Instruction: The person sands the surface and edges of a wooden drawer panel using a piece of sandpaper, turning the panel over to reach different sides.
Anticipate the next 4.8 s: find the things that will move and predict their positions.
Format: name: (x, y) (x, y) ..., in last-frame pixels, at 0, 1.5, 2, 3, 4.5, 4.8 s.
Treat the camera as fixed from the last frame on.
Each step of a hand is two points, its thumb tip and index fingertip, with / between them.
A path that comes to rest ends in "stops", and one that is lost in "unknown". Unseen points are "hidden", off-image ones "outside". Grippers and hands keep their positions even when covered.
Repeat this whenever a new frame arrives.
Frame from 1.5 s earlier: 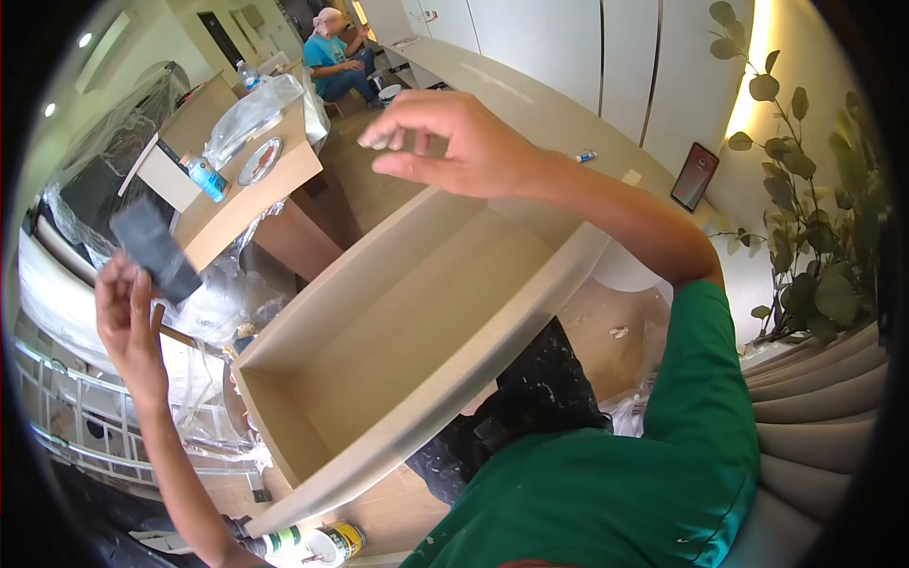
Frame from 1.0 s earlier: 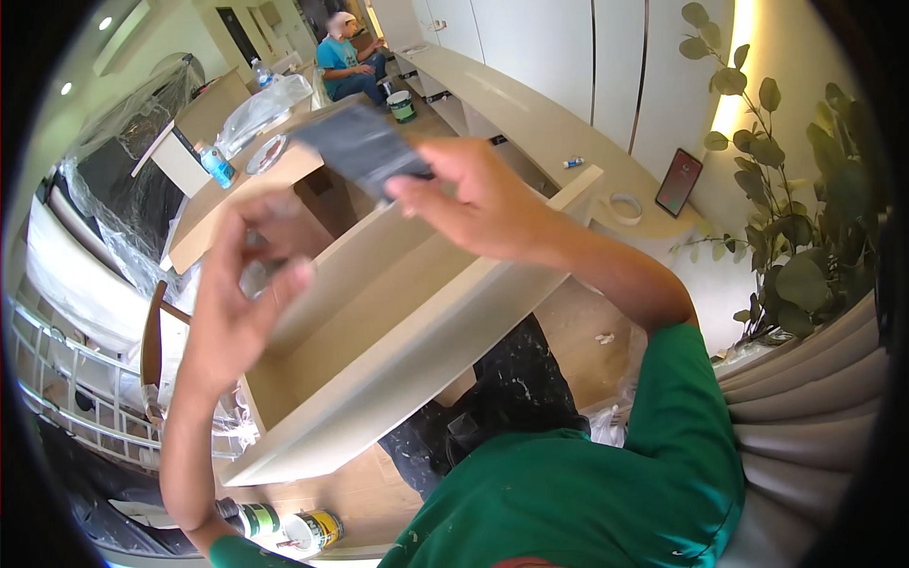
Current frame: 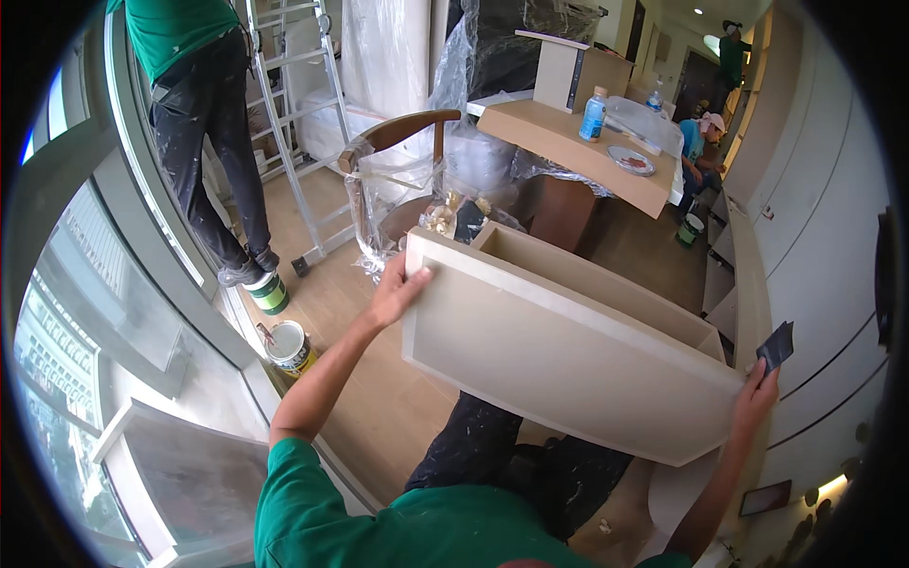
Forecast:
beige wooden drawer: (568, 341) (547, 346) (530, 331) (529, 327) hidden hidden
dark gray sandpaper: (775, 346) (765, 263) (738, 231) (468, 211) (426, 234) (443, 188)
left hand: (423, 261)/(434, 251) (390, 221)/(423, 234) (379, 234)/(420, 224) (471, 245)/(494, 235) unknown
right hand: (764, 361)/(762, 356) (761, 287)/(759, 280) (737, 250)/(733, 248) (503, 230)/(461, 208) (475, 242)/(427, 229) (478, 220)/(438, 202)

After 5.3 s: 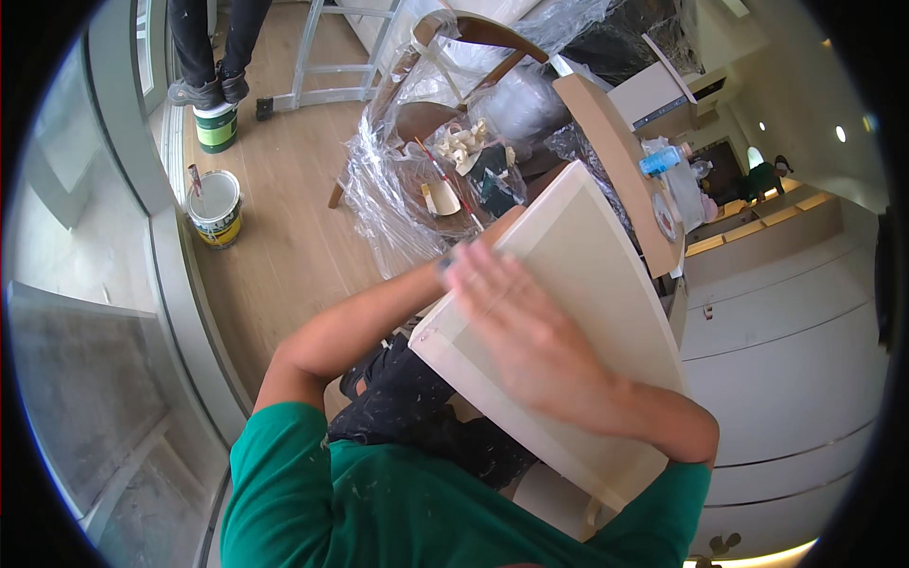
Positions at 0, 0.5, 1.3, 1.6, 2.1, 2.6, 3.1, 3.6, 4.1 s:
dark gray sandpaper: (449, 266) (500, 217) (394, 332) (467, 237) (588, 121) (407, 295) (423, 273) (497, 211) (497, 201)
right hand: (508, 316)/(473, 263) (514, 300)/(483, 245) (470, 360)/(421, 320) (520, 279)/(482, 240) (620, 158)/(590, 121) (480, 320)/(433, 281) (481, 319)/(444, 266) (520, 283)/(488, 238) (532, 266)/(505, 223)

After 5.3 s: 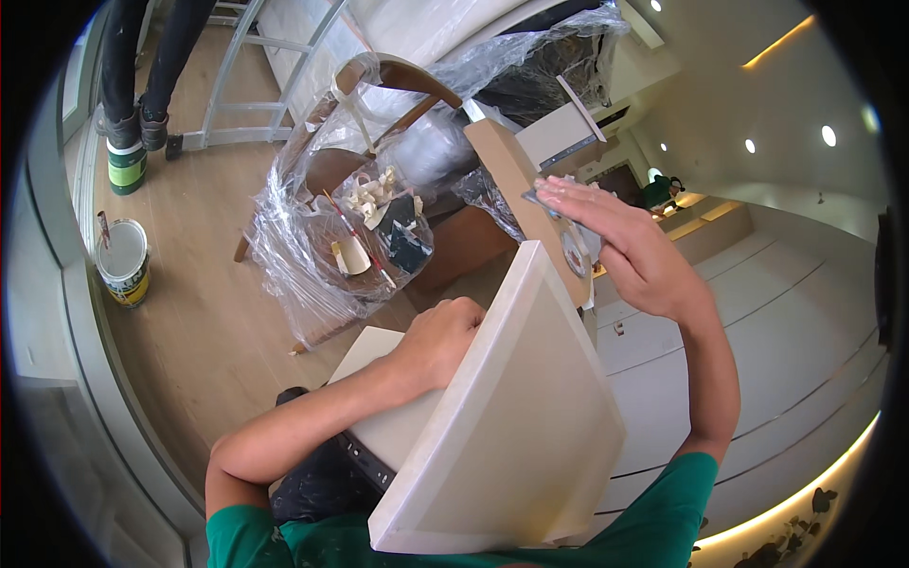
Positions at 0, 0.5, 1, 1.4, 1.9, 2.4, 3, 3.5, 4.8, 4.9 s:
beige wooden drawer: (497, 419) (499, 422) (494, 409) (484, 404) (486, 375) (494, 378) (481, 402) (494, 392) (496, 372) (494, 377)
dark gray sandpaper: (545, 200) (479, 300) (463, 287) (424, 316) (353, 517) (405, 334) (487, 247) (546, 198) (389, 341) (339, 487)
left hand: (498, 335)/(475, 341) (501, 326)/(483, 328) (485, 312)/(471, 313) (476, 313)/(477, 297) (480, 309)/(472, 309) (484, 307)/(476, 306) (475, 311)/(470, 310) (472, 308)/(470, 306) (477, 302)/(480, 296) (479, 300)/(483, 294)
right hand: (616, 248)/(545, 199) (532, 355)/(482, 316) (510, 342)/(471, 298) (475, 357)/(433, 326) (427, 548)/(367, 528) (451, 393)/(413, 351) (482, 332)/(455, 291) (555, 227)/(541, 194) (438, 393)/(402, 351) (403, 500)/(353, 473)

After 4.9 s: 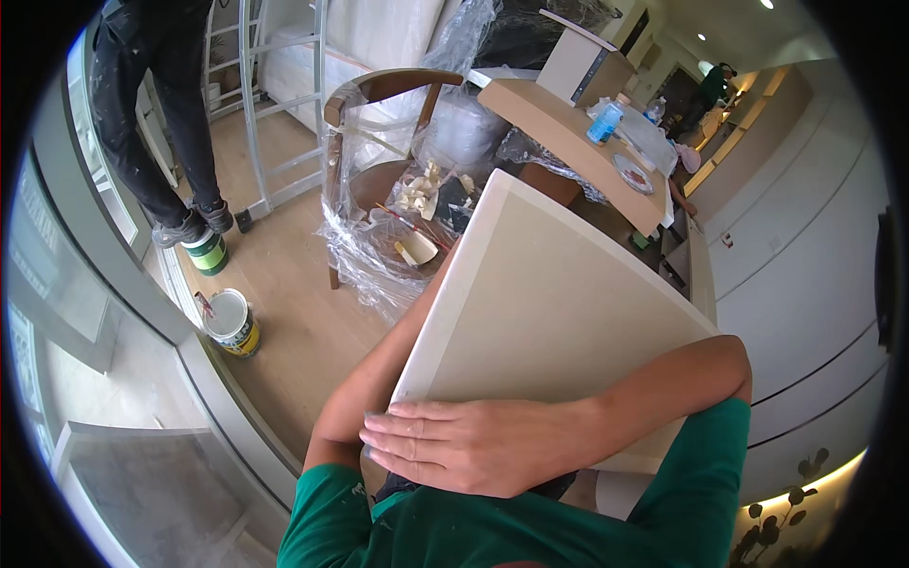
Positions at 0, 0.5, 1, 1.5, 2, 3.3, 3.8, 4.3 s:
beige wooden drawer: (547, 319) (553, 323) (531, 343) (537, 370) (532, 384) (562, 379) (539, 362) (556, 334)
dark gray sandpaper: (371, 433) (382, 490) (568, 227) (607, 292) (648, 358) (583, 342) (580, 255) (584, 218)
left hand: (506, 248)/(516, 241) (493, 239)/(505, 233) (457, 232)/(476, 230) (479, 217)/(497, 201) (508, 251)/(525, 225) (481, 229)/(482, 229) (466, 315)/(470, 254) (409, 395)/(429, 362)
right hand: (434, 446)/(383, 421) (461, 488)/(404, 478) (590, 271)/(571, 220) (615, 335)/(608, 293) (646, 392)/(665, 365) (595, 376)/(591, 361) (601, 295)/(584, 250) (601, 246)/(580, 199)

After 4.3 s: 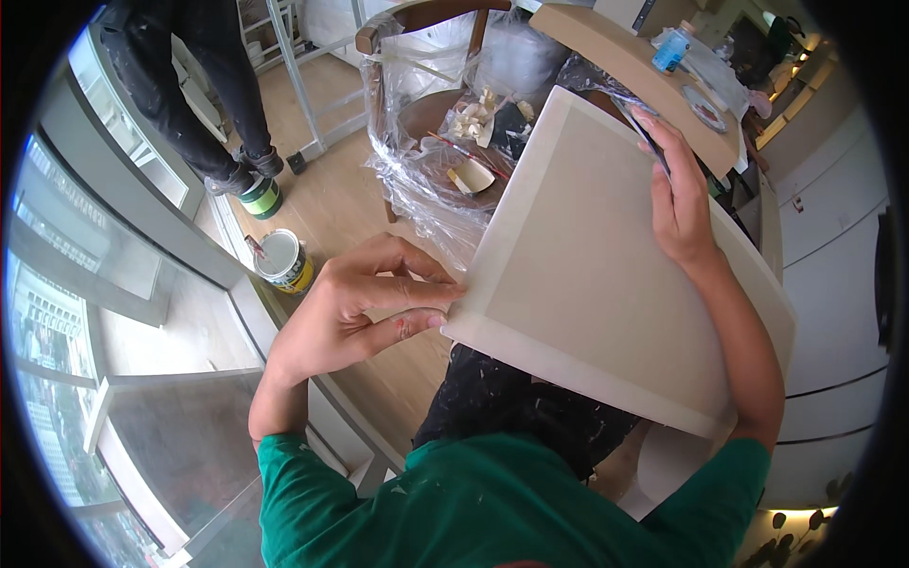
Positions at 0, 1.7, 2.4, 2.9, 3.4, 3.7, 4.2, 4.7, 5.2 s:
beige wooden drawer: (611, 270) (716, 306) (697, 320) (668, 313) (665, 304) (674, 307) (672, 306) (672, 306) (681, 306)
dark gray sandpaper: (646, 138) (805, 372) (777, 347) (707, 395) (717, 356) (631, 354) (724, 349) (718, 343) (664, 335)
left hand: (434, 331)/(457, 293) (523, 176)/(520, 113) (525, 193)/(547, 162) (429, 270)/(529, 282) (475, 244)/(557, 261) (471, 265)/(550, 278) (477, 250)/(546, 267) (490, 260)/(556, 272) (496, 262)/(562, 269)
right hand: (667, 173)/(640, 115) (781, 392)/(817, 354) (762, 365)/(785, 343) (679, 440)/(728, 393) (682, 405)/(721, 361) (611, 413)/(641, 370) (694, 385)/(731, 353) (683, 386)/(720, 350) (628, 390)/(662, 348)

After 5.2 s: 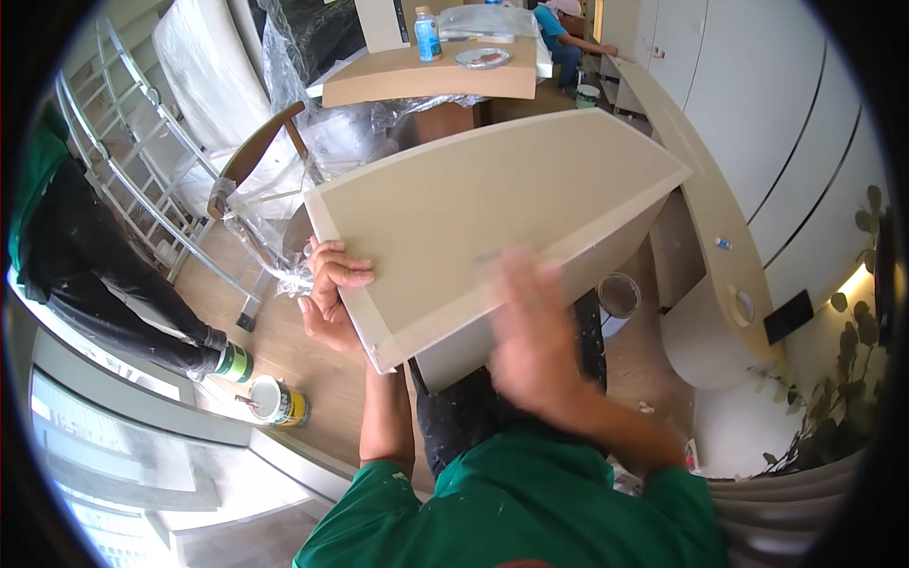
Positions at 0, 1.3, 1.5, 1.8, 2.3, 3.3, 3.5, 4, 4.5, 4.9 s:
beige wooden drawer: (490, 227) (502, 252) (508, 241) (508, 242) (512, 247) (508, 249) (506, 245) stops
dark gray sandpaper: (494, 260) (630, 224) (461, 316) (581, 246) (561, 273) (661, 208) (650, 199) (638, 193) (643, 197) (691, 172)
left hand: (306, 305)/(367, 278) (309, 350)/(358, 320) (293, 345)/(343, 318) (296, 346)/(344, 320) (286, 371)/(333, 344) (514, 148)/(477, 142) (503, 146)/(468, 142) (502, 143)/(466, 151) (508, 143)/(474, 152) (509, 144)/(477, 149)
right hand: (509, 324)/(495, 271) (631, 278)/(632, 224) (495, 366)/(469, 335) (588, 305)/(581, 256) (588, 321)/(560, 287) (656, 255)/(658, 213) (648, 246)/(651, 204) (661, 229)/(646, 195) (653, 227)/(653, 197) (697, 214)/(692, 174)

